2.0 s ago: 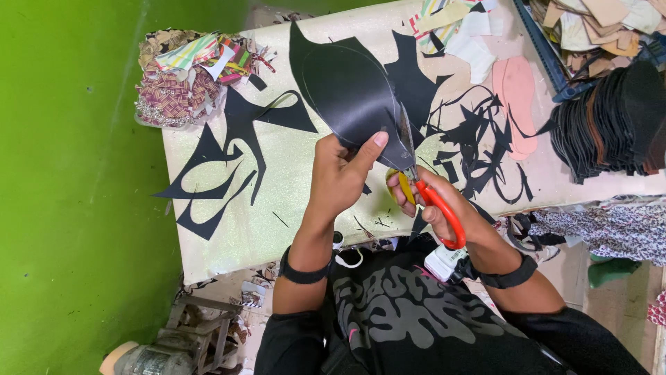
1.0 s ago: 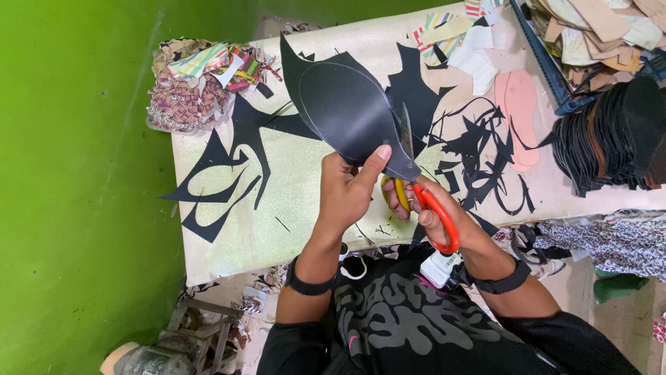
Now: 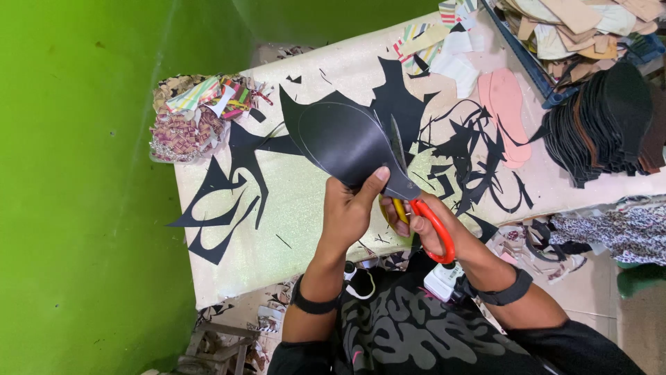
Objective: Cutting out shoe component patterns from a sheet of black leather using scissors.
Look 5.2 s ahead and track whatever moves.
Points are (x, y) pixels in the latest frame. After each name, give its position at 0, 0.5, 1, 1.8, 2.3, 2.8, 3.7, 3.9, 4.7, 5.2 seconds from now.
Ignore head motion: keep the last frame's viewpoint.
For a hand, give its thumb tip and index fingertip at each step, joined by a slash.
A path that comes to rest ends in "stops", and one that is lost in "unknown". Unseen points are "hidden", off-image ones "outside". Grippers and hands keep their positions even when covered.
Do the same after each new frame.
scissors with red and yellow handles: (410, 195) (415, 198) (418, 203) (420, 201) (415, 197) (410, 189) (397, 177) stops
left hand: (384, 171)/(388, 173) (377, 162)/(378, 155) (376, 158)/(374, 149) (383, 162)/(380, 153) (383, 164)/(382, 155) (380, 164)/(379, 154) (365, 144)/(359, 137) (364, 143)/(358, 137) (360, 142)/(356, 140) (367, 146)/(363, 141)
right hand: (421, 221)/(386, 213) (423, 225)/(393, 214) (415, 235)/(404, 226) (423, 231)/(401, 208) (421, 229)/(392, 203) (412, 225)/(389, 188) (399, 220)/(390, 189) (401, 218)/(380, 173) (401, 233)/(380, 176) (410, 224)/(381, 172)

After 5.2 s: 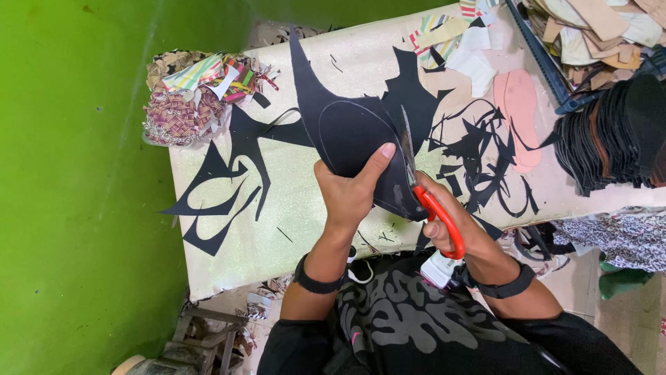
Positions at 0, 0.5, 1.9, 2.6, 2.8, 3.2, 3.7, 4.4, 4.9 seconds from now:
black leather piece with traced outline: (354, 138) (360, 141) (313, 136) (358, 135) (369, 139) (377, 140) (404, 145) (518, 135) (626, 129)
scissors with red and yellow handles: (414, 181) (418, 182) (463, 179) (439, 214) (433, 202) (449, 191) (474, 194) (544, 195) (635, 197)
left hand: (388, 148)/(383, 142) (392, 152)/(387, 145) (341, 140)/(331, 128) (387, 148)/(380, 141) (397, 150)/(390, 146) (405, 148)/(394, 138) (413, 153)/(401, 127) (518, 140)/(506, 112) (646, 158)/(624, 108)
right hand: (430, 233)/(395, 174) (424, 236)/(394, 162) (465, 215)/(444, 193) (497, 244)/(417, 230) (477, 229)/(431, 229) (490, 226)/(437, 230) (460, 228)/(461, 191) (556, 241)/(512, 195) outside/(584, 206)

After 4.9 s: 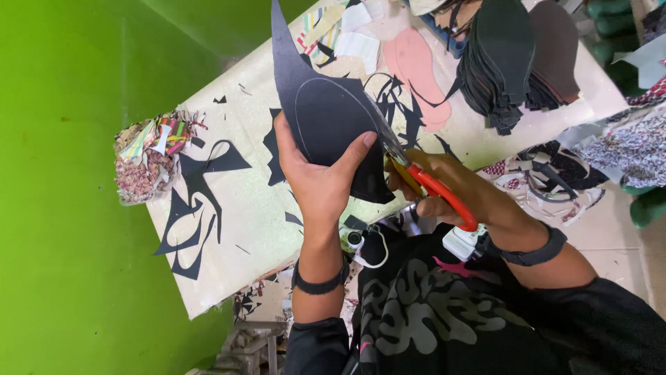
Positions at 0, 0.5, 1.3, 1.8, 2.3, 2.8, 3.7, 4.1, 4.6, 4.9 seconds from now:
black leather piece with traced outline: (330, 117) (299, 129) (166, 185) (153, 197) (165, 196) (179, 194) (216, 152) (289, 134) (277, 152) (233, 175)
scissors with red and yellow handles: (406, 166) (377, 168) (252, 208) (252, 220) (237, 225) (251, 227) (349, 166) (396, 131) (376, 161) (340, 169)
left hand: (370, 134)/(317, 100) (339, 140)/(291, 118) (199, 196)/(158, 176) (181, 209)/(149, 188) (193, 210)/(164, 186) (205, 211)/(179, 183) (205, 163)/(190, 144) (287, 147)/(267, 132) (271, 161)/(253, 144) (230, 178)/(223, 169)
right hand: (421, 210)/(389, 182) (388, 220)/(374, 185) (257, 271)/(256, 192) (253, 282)/(263, 203) (227, 287)/(244, 201) (238, 264)/(256, 219) (339, 190)/(338, 173) (378, 165)/(375, 146) (375, 196)/(370, 166) (341, 204)/(343, 176)

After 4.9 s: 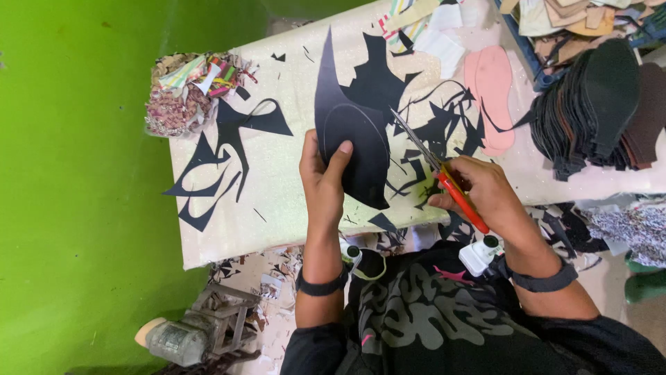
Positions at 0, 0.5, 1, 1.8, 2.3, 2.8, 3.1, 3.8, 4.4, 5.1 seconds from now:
black leather piece with traced outline: (352, 141) (310, 189) (281, 140) (257, 111) (319, 117) (375, 114) (391, 112) (403, 106) (399, 104) (395, 98)
scissors with red and yellow handles: (440, 171) (383, 101) (400, 112) (360, 195) (388, 168) (436, 152) (456, 143) (464, 134) (466, 132) (469, 130)
left hand: (349, 143)/(342, 131) (302, 188)/(305, 173) (218, 182)/(257, 142) (279, 114)/(266, 98) (353, 122)/(337, 105) (422, 118)/(403, 106) (441, 113)/(427, 108) (451, 108)/(444, 113) (453, 108)/(439, 106) (444, 109)/(433, 106)
right hand: (430, 206)/(439, 178) (350, 145)/(354, 117) (359, 121)/(371, 104) (347, 232)/(363, 194) (365, 200)/(377, 167) (434, 193)/(408, 161) (454, 190)/(431, 159) (466, 175)/(443, 132) (473, 174)/(439, 140) (481, 177)/(445, 143)

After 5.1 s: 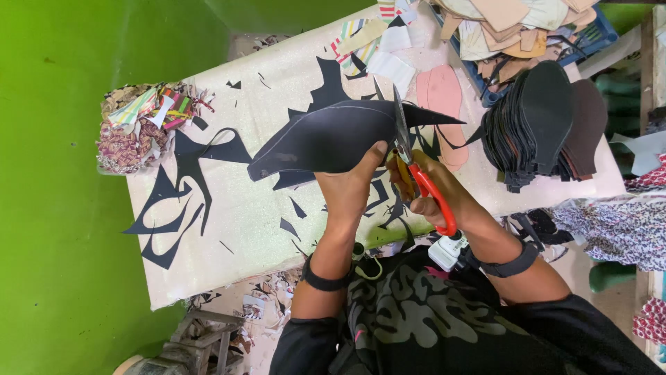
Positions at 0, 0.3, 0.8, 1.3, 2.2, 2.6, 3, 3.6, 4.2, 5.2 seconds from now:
black leather piece with traced outline: (333, 138) (327, 140) (320, 149) (315, 157) (301, 169) (293, 175) (299, 178) (300, 181) (303, 181) (296, 178)
scissors with red and yellow handles: (408, 159) (405, 162) (405, 172) (403, 179) (393, 189) (389, 192) (386, 196) (389, 194) (392, 191) (372, 201)
left hand: (380, 144)/(370, 141) (375, 148)/(367, 150) (371, 163)/(363, 159) (366, 174)/(358, 166) (349, 194)/(342, 184) (341, 201)/(332, 185) (344, 207)/(334, 189) (342, 213)/(332, 193) (345, 215)/(333, 198) (329, 189)/(322, 180)
right hand: (419, 209)/(392, 169) (421, 208)/(392, 174) (421, 224)/(393, 183) (405, 218)/(394, 189) (407, 227)/(388, 199) (395, 226)/(385, 201) (402, 236)/(381, 206) (398, 233)/(388, 207) (395, 191)/(389, 204) (377, 238)/(368, 207)

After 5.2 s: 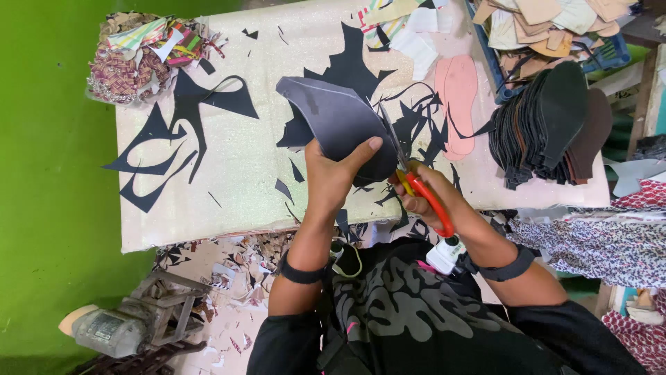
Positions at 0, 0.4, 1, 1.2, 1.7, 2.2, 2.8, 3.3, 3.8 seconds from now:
black leather piece with traced outline: (343, 125) (342, 123) (345, 124) (343, 123) (344, 124) (343, 125) (335, 115) (299, 109) (261, 101)
scissors with red and yellow handles: (405, 169) (403, 170) (401, 171) (401, 171) (401, 171) (398, 169) (390, 160) (348, 150) (321, 152)
left hand: (376, 142)/(368, 133) (379, 145)/(373, 139) (382, 149)/(375, 141) (380, 147)/(373, 141) (379, 151)/(371, 142) (377, 151)/(370, 145) (364, 130)/(359, 127) (324, 123)/(323, 121) (282, 118)/(285, 119)
right hand: (409, 204)/(393, 177) (411, 205)/(389, 180) (410, 212)/(385, 172) (408, 199)/(388, 179) (415, 201)/(384, 177) (409, 201)/(384, 174) (400, 198)/(379, 165) (352, 185)/(341, 147) (315, 180)/(319, 165)

